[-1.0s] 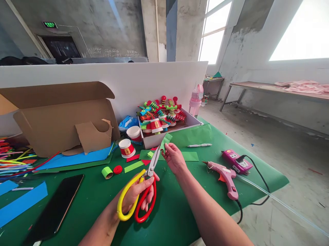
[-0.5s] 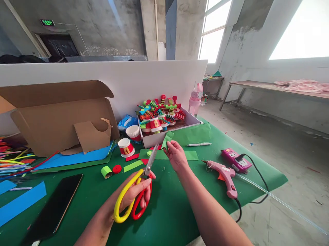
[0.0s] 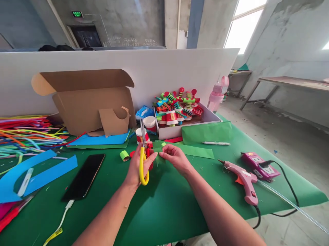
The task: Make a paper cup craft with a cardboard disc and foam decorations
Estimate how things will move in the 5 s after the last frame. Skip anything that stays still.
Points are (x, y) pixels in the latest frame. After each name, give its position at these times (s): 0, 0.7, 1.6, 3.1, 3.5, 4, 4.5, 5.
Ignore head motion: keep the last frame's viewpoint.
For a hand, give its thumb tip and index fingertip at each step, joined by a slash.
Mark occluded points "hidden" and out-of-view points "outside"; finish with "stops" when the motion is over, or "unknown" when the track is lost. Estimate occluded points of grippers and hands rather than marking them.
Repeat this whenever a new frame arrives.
scissors with red and yellow handles: (144, 156) (150, 159) (157, 165) stops
green paper strip: (157, 157) (172, 133) (171, 134) (170, 133) (169, 133) (168, 136) (167, 139) (166, 142)
left hand: (158, 152)/(152, 144) (151, 158)/(152, 154) (155, 162)/(158, 160) (154, 164)/(157, 163) stops
right hand: (158, 153)/(163, 154) (173, 140)/(173, 143) (172, 141)/(171, 145) (172, 141)/(172, 144) (172, 141)/(172, 144) (175, 139)/(175, 144) (177, 138)/(177, 142) (173, 140)/(175, 144)

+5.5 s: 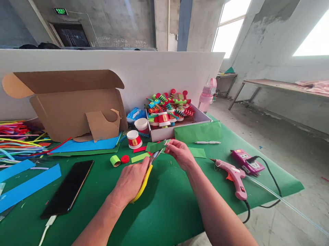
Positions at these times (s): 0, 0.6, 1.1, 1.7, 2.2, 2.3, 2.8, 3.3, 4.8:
scissors with red and yellow handles: (148, 169) (148, 170) (148, 171) (143, 172) (144, 198) (144, 199) (144, 197) (144, 196) (33, 192)
green paper strip: (157, 146) (157, 147) (156, 149) (152, 152) (148, 155) stops
small green paper cutout: hidden hidden hidden (170, 143) (172, 142) (173, 143) (155, 150) (165, 141) (167, 143)
left hand: (145, 167)/(148, 167) (145, 168)/(147, 167) (147, 169)/(149, 165) (138, 171)/(143, 169) (139, 205)/(148, 192) (142, 199)/(150, 190) (152, 150)/(155, 151) (133, 204)/(144, 186) (137, 158)/(139, 156)
right hand: (165, 144)/(167, 147) (166, 143)/(167, 145) (164, 145)/(166, 148) (170, 140)/(172, 142) (173, 138)/(174, 140) (172, 140)/(174, 142) (153, 151)/(158, 157) (163, 141)/(168, 144) (164, 143)/(168, 145)

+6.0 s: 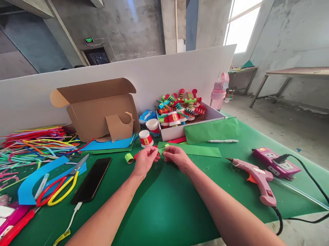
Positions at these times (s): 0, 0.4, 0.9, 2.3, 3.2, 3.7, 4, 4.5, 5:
green paper strip: (160, 156) (161, 157) (162, 163) (162, 163) hidden hidden hidden hidden hidden
small green paper cutout: (162, 151) (163, 152) (171, 144) (172, 145) (170, 145) (180, 140) (184, 155) (175, 161) (178, 164)
pink hot glue gun: (258, 176) (258, 176) (258, 176) (258, 176) (258, 176) (258, 176) (258, 176) (251, 174) (257, 172)
left hand: (160, 148)/(158, 151) (161, 151)/(158, 153) (159, 156)/(155, 163) (143, 145)/(144, 136) (163, 143)/(164, 144) (182, 173)/(181, 171) (185, 157)/(179, 152) (178, 161)/(174, 156) (182, 162)/(174, 161)
right hand: (160, 153)/(164, 151) (159, 154)/(164, 153) (167, 145)/(173, 147) (170, 144)/(173, 148) (168, 146)/(171, 148) (177, 138)/(181, 140) (186, 156)/(189, 156) (258, 185)/(249, 181) (262, 186)/(277, 198)

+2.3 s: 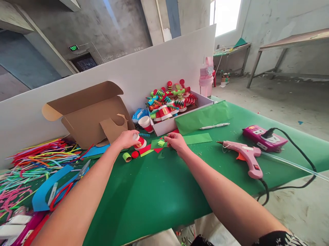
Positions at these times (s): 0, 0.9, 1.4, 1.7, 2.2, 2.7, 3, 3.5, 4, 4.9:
small green paper cutout: (164, 137) (163, 138) (171, 131) (173, 145) (167, 151) (170, 154) (171, 152) (172, 152) (171, 156) (173, 155)
pink hot glue gun: (247, 154) (247, 154) (247, 154) (247, 154) (240, 152) (248, 150) (250, 147) (220, 151) (200, 155) (197, 154)
left hand: (139, 142)/(139, 134) (154, 137)/(156, 137) (172, 161)/(172, 159) (172, 145)/(168, 143) (168, 151)/(166, 147) (173, 151)/(167, 152) (175, 151)/(170, 151) (175, 152)/(172, 151) (176, 156)/(172, 155) (178, 157)/(173, 156)
right hand: (162, 137)/(166, 140) (161, 140)/(164, 141) (168, 130)/(172, 131) (174, 145)/(178, 145) (240, 159)/(235, 158) (249, 161)/(263, 170) (250, 153)/(244, 153) (212, 166)/(208, 164) (191, 172)/(195, 169) (193, 169)/(191, 157)

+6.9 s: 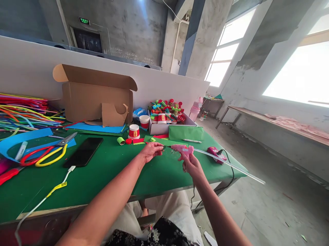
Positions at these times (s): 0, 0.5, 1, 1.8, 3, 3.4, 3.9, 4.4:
small green paper cutout: (163, 147) (152, 137) (110, 125) (119, 126) (121, 126) (122, 126) (122, 125) hidden
pink hot glue gun: (184, 151) (202, 154) (200, 156) stops
left hand: (166, 147)/(163, 147) (152, 135)/(150, 134) (111, 123)/(108, 124) (117, 128)/(117, 128) (120, 128)/(122, 127) (121, 128)/(124, 127) (121, 129)/(124, 126) (115, 132)/(117, 125)
right hand: (182, 152)/(181, 157) (198, 157)/(204, 162) (143, 126)/(142, 129) (125, 127)/(122, 127) (123, 127)/(120, 128) (124, 127)/(120, 127) (124, 127)/(121, 126) (127, 123)/(125, 121)

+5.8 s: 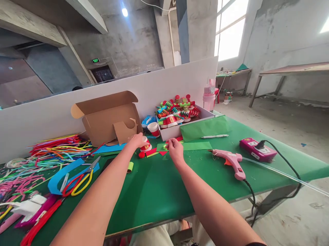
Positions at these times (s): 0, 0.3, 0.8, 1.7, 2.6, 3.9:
pink hot glue gun: (231, 160) (231, 160) (231, 160) (231, 160) (228, 159) (217, 162)
left hand: (148, 144)/(144, 138) (143, 148)/(144, 140) (151, 132)/(150, 140) (170, 153)/(170, 157) (145, 142)/(148, 144) (164, 152)/(168, 154)
right hand: (169, 140)/(165, 143) (168, 140)/(164, 142) (170, 139)/(167, 141) (251, 161)/(254, 172) (223, 154)/(222, 161) (211, 161)/(211, 168)

